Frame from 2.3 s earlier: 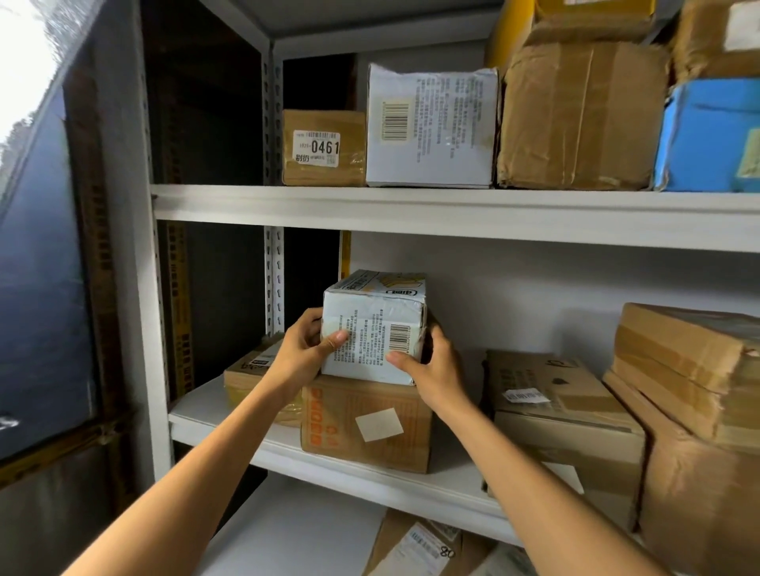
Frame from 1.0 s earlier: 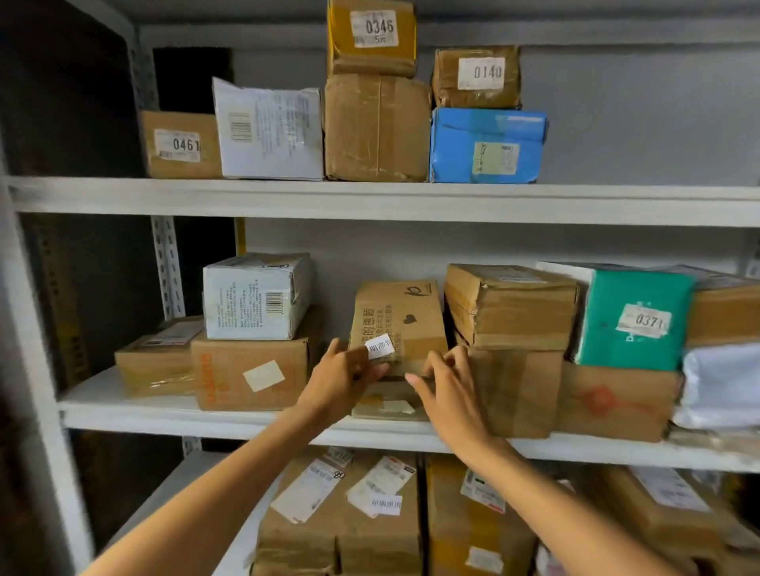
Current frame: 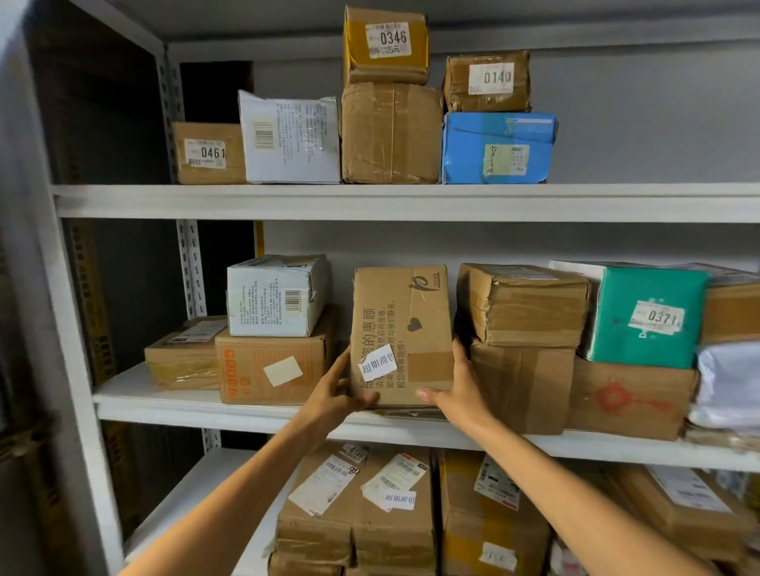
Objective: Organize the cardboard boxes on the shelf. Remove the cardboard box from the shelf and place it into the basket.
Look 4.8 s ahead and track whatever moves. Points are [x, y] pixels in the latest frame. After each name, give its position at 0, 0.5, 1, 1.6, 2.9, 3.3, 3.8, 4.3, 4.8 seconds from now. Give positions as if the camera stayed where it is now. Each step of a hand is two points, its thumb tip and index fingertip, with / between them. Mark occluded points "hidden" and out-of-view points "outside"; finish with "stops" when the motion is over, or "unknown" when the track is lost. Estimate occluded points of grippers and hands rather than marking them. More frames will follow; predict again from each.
flat cardboard box with heart print: [401, 337] [392, 377] outside outside hidden hidden hidden hidden hidden
left hand: [375, 405]/[360, 349] [363, 465]/[345, 388] outside outside unknown
right hand: [415, 395]/[452, 339] [413, 449]/[448, 361] outside outside unknown

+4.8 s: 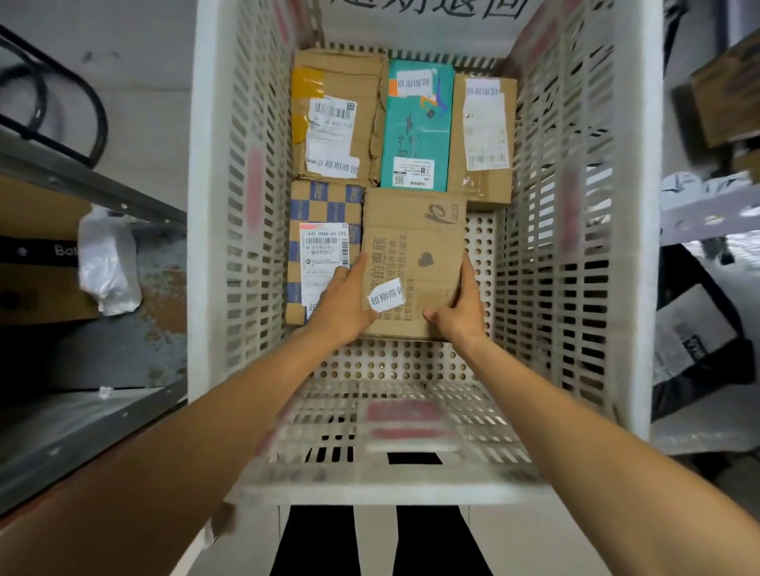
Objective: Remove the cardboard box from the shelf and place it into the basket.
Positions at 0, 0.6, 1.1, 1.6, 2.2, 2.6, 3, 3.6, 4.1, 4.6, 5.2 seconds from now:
flat cardboard box with heart print: [411, 264] [422, 320] stops
left hand: [374, 311]/[361, 248] [358, 273]/[358, 216] unknown
right hand: [428, 312]/[463, 253] [445, 256]/[459, 208] unknown

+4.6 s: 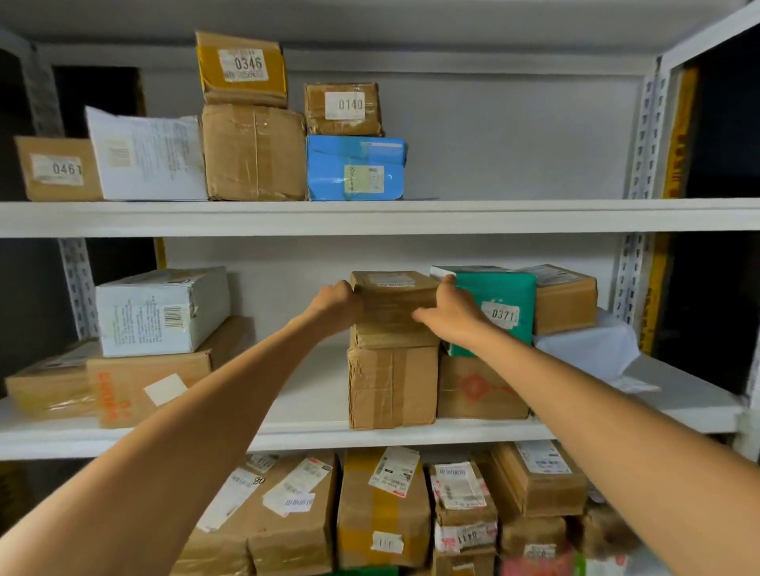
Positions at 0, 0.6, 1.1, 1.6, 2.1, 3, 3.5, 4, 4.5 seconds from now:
taped cardboard box with large shipping label: [393, 308] [381, 309] [388, 300] [387, 299] [388, 296] [452, 285] outside hidden hidden
left hand: [350, 301]/[349, 305] [360, 292]/[352, 303] [372, 311]/[347, 284] [369, 311]/[348, 283] [370, 321]/[345, 288] [423, 358]/[393, 285] outside unknown
right hand: [414, 308]/[446, 270] [390, 283]/[431, 270] [388, 312]/[414, 278] [394, 309]/[421, 276] [395, 324]/[423, 283] [464, 361]/[492, 277] outside unknown

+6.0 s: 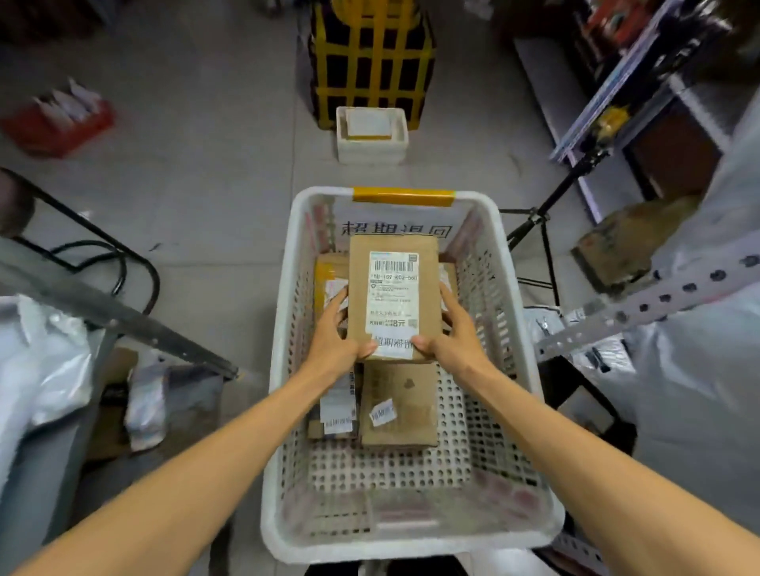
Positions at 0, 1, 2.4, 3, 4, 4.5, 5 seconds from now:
taped cardboard box with large shipping label: [394, 297] [343, 275] [394, 370] hidden hidden hidden hidden
left hand: [378, 349]/[349, 290] [351, 300]/[338, 267] outside unknown
right hand: [415, 341]/[433, 279] [361, 302]/[370, 271] outside unknown

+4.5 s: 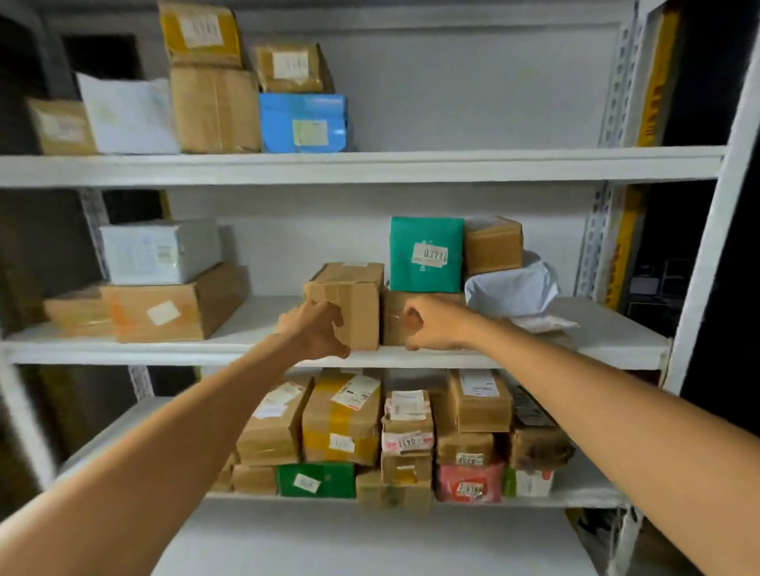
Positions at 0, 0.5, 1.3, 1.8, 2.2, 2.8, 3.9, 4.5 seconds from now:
plain cardboard box with small white sticker: [347, 305] [347, 305] [340, 304] [299, 304] [316, 306] [309, 303] [302, 291] [349, 368]
left hand: [350, 347]/[343, 319] [290, 297]/[285, 270] [318, 271]/[319, 273] [276, 277]/[267, 283] [296, 275]/[290, 292] [292, 281]/[286, 292] [279, 321]/[260, 275] [305, 405]/[301, 339]
right hand: [406, 346]/[408, 322] [356, 297]/[362, 282] [347, 281]/[362, 275] [304, 272]/[320, 283] [320, 284]/[348, 274] [309, 283]/[320, 274] [306, 319]/[330, 278] [338, 414]/[380, 362]

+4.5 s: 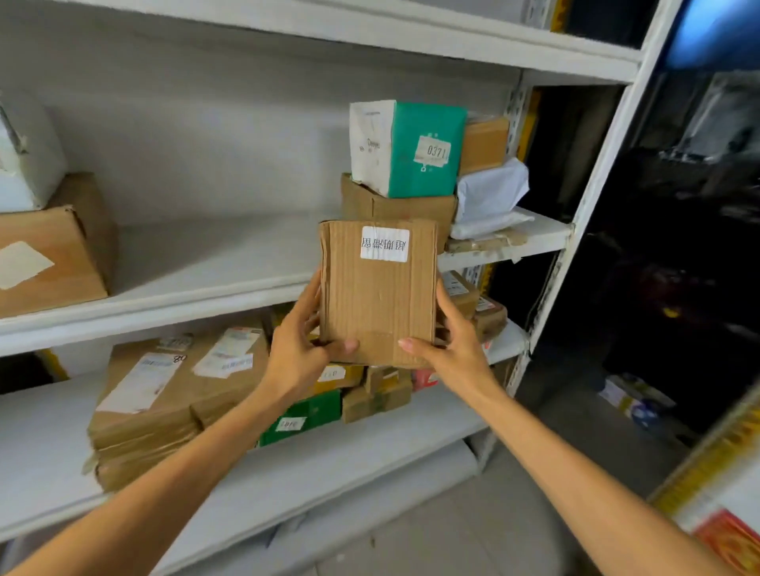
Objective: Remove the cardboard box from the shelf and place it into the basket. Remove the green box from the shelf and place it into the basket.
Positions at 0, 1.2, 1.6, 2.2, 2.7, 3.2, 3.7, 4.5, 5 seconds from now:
plain cardboard box with small white sticker: [379, 292] outside hidden hidden hidden hidden hidden hidden hidden
left hand: [360, 343]/[325, 267] outside unknown

